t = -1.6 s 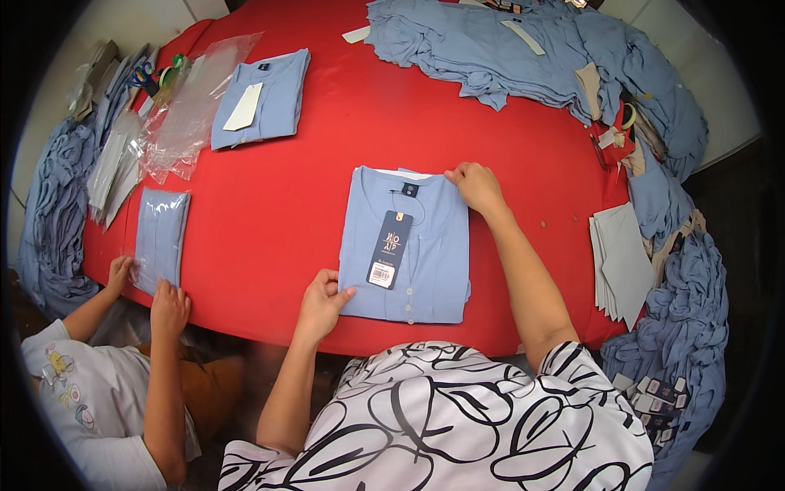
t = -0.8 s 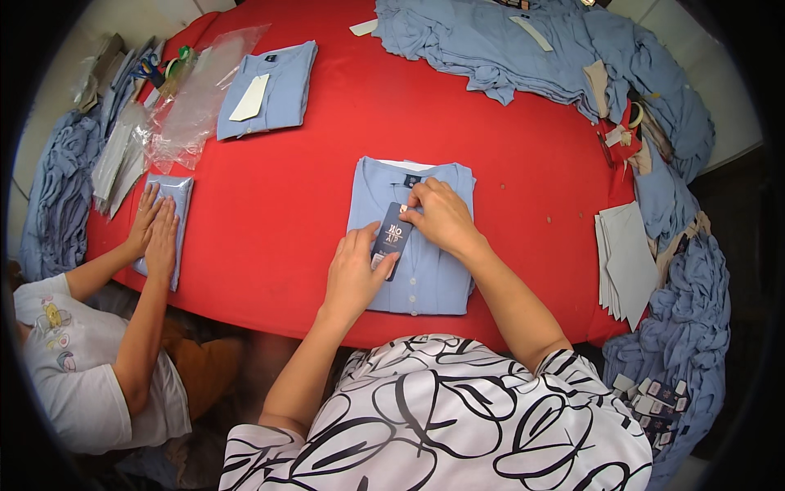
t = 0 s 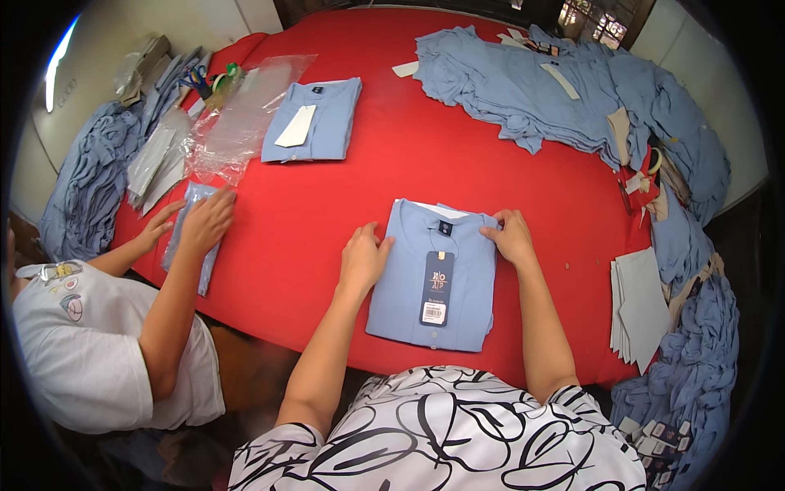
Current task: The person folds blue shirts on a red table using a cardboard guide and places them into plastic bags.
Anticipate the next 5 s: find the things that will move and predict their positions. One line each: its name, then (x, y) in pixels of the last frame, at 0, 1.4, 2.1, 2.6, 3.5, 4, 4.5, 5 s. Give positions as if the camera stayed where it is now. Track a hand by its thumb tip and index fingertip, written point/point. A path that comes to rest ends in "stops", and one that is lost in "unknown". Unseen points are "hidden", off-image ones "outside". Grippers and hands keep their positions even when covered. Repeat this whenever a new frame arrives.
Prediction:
folded blue shirt with hang tag: (434, 277) (436, 278) (436, 278) (445, 268) (387, 124) (370, 114) stops
blue buttoned shirt with hang tag: (521, 88) (521, 88) (521, 88) (521, 88) (516, 83) (520, 78) (480, 216) (477, 218)
left hand: (392, 239)/(375, 227) (293, 131)/(280, 121) (309, 138)/(291, 143) (426, 207)/(416, 202) (389, 107)/(381, 84) (410, 146)/(412, 125) (420, 184)/(407, 165) (428, 224)/(423, 216)
right hand: (485, 230)/(495, 221) (488, 236)/(490, 234) (490, 244)/(489, 234) (503, 241)/(499, 227) (462, 88)/(460, 76) (539, 120)/(539, 125) (615, 296)/(635, 294) (614, 274)/(634, 276)

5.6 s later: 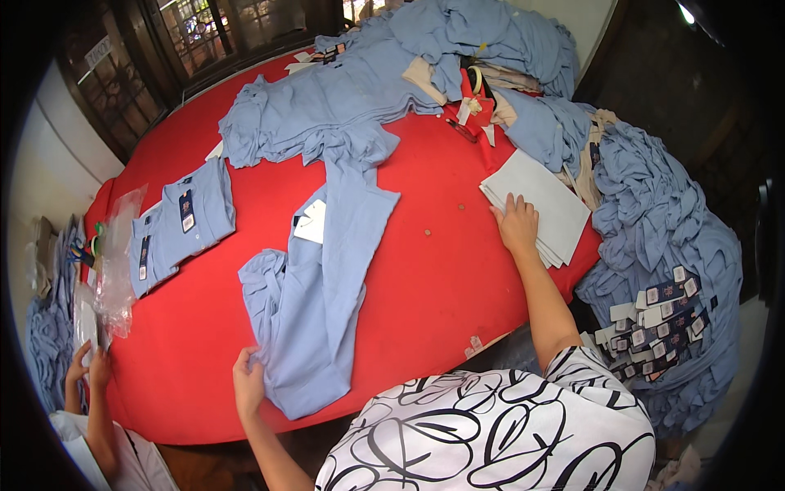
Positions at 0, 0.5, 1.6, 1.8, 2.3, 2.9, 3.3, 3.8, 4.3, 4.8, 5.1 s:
blue buttoned shirt with hang tag: (319, 288) (322, 288) (336, 299) (340, 289) (343, 303) (347, 313) (347, 313) (347, 313) (347, 313) (357, 306) (345, 327)
white cardboard sheet: hidden hidden hidden hidden (580, 443) (574, 448) (589, 459) (590, 443) hidden hidden hidden
left hand: (259, 365)/(262, 349) (262, 296)/(248, 290) (262, 317)/(245, 305) (258, 316)/(244, 303) (261, 308)/(251, 289) (263, 303)/(262, 285) (265, 306)/(263, 288) (265, 311)/(262, 294) (300, 260)/(279, 240) (277, 320)/(263, 311) (309, 406)/(301, 400)
right hand: (492, 212)/(512, 197) (350, 228)/(342, 223) (419, 228)/(423, 219) (420, 227)/(429, 219) (434, 308)/(442, 302) (540, 429)/(565, 431) (577, 451)/(591, 434) (564, 442)/(575, 430) (460, 296)/(467, 280) (512, 246)/(506, 248) (404, 217)/(395, 219)

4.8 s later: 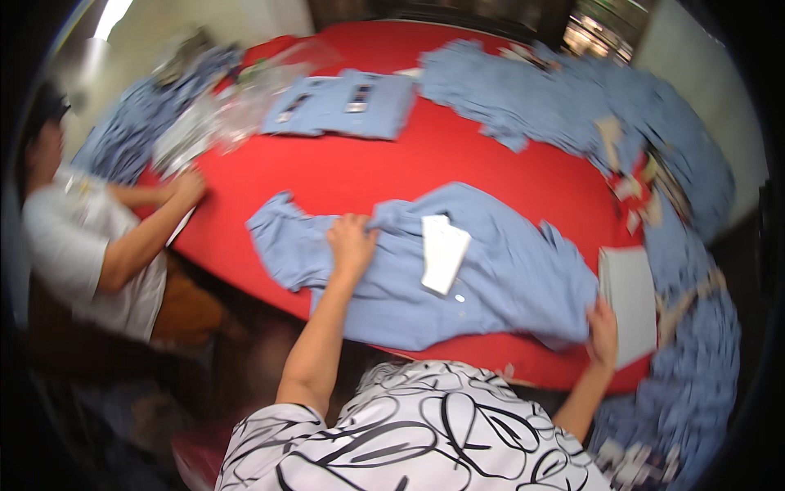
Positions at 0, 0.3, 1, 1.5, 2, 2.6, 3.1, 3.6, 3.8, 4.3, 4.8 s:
blue buttoned shirt with hang tag: (448, 270) (426, 278) (394, 364) (458, 206) (458, 190) (463, 204) (473, 233) (466, 244) (463, 242) (478, 245) (455, 241)
brown and white cardboard sheet: hidden hidden hidden hidden hidden hidden hidden (630, 304) (630, 304) (641, 297) (651, 266)
left hand: (374, 232)/(369, 217) (345, 313)/(341, 305) (190, 249)/(210, 225) (404, 203)/(395, 162) (351, 285)/(336, 279) (284, 107)/(270, 86) (332, 311)/(323, 304) (342, 224)/(331, 221) (303, 226)/(295, 226) (355, 175)/(346, 159) (334, 143)/(324, 139)
right hand: (592, 318)/(586, 316) (538, 228)/(529, 225) (618, 365)/(618, 355) (528, 285)/(546, 267) (539, 237)/(548, 231) (602, 316)/(599, 311) (596, 351)/(599, 343) (561, 318)/(577, 304) (554, 330)/(571, 315) (611, 303)/(630, 297) (679, 282)/(674, 283)

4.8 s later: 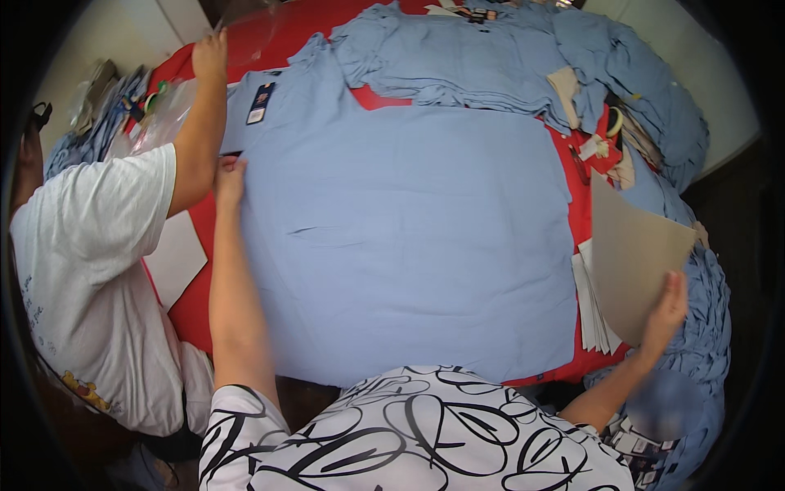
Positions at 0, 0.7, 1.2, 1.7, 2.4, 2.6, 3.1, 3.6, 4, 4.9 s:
blue buttoned shirt with hang tag: (405, 239) (399, 224) (377, 200) (378, 252) (430, 281) (436, 283) (433, 277) (400, 280) (402, 276) (397, 245)
brown and white cardboard sheet: (635, 255) (291, 240) (264, 231) (234, 212) stops
left hand: (249, 158)/(240, 155) (247, 290)/(233, 269) (307, 241)/(279, 215) (300, 252)/(275, 226) (279, 253)/(282, 222) (281, 252)/(279, 221) (283, 261)/(278, 221) (298, 264)/(289, 238) (305, 262)/(287, 229) (285, 237)/(280, 224)
right hand: (668, 274)/(662, 271) (285, 192)/(289, 182) (302, 155)/(308, 138) (299, 157)/(295, 147) (540, 177)/(542, 167) (577, 261)/(581, 239) (540, 206)/(562, 194) (363, 330)/(365, 303) (490, 243)/(505, 230) (459, 297)/(473, 284)

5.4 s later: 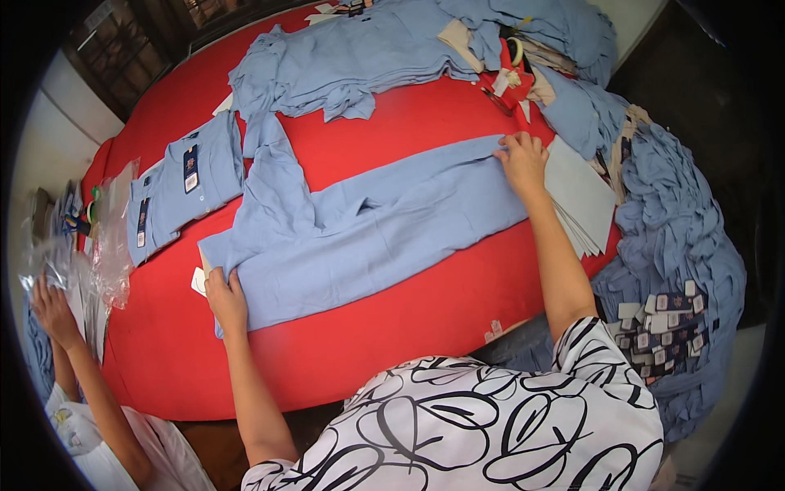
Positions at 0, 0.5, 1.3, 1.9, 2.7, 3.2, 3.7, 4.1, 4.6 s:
blue buttoned shirt with hang tag: (368, 233) (350, 245) (338, 248) (343, 241) (358, 237) (314, 252) (308, 255) (316, 252) (326, 250)
left hand: (230, 273)/(222, 274) (232, 282)/(224, 280) (229, 279)/(227, 258) (221, 274)/(215, 253) (380, 247)/(363, 217) (322, 253)/(315, 232) (404, 204)/(386, 195) (396, 191)/(411, 181) (385, 196)/(384, 186)
right hand: (495, 156)/(500, 147) (416, 149)/(423, 132) (358, 242)/(348, 233) (336, 225)/(332, 196) (498, 189)/(520, 180) (387, 225)/(395, 199) (411, 216)/(406, 202) (422, 210)/(416, 199) (423, 208)/(421, 188)

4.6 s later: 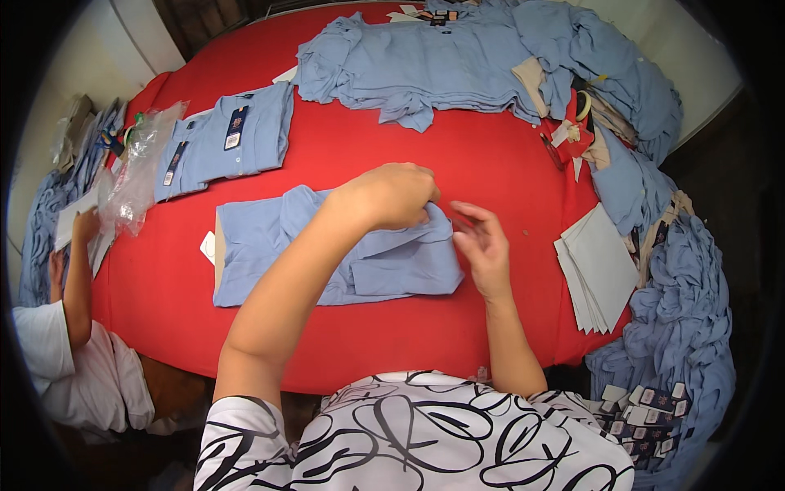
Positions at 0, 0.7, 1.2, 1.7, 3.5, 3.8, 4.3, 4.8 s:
blue buttoned shirt with hang tag: (343, 248) (337, 242) (310, 249) (305, 250) (333, 243) (370, 247) (372, 258) (368, 244)
left hand: (416, 215)/(419, 203) (434, 219)/(428, 191) (411, 214)/(396, 222) (374, 169)/(366, 190) (277, 271)/(269, 273) (314, 277)/(299, 276) (390, 180)/(383, 176) (319, 260)/(297, 243)
right hand: (450, 238)/(454, 216) (432, 230)/(433, 216) (419, 246)/(414, 224) (373, 247)/(381, 229) (390, 223)/(391, 197) (424, 187)/(431, 179) (416, 181)/(426, 184) (359, 320)/(352, 284)

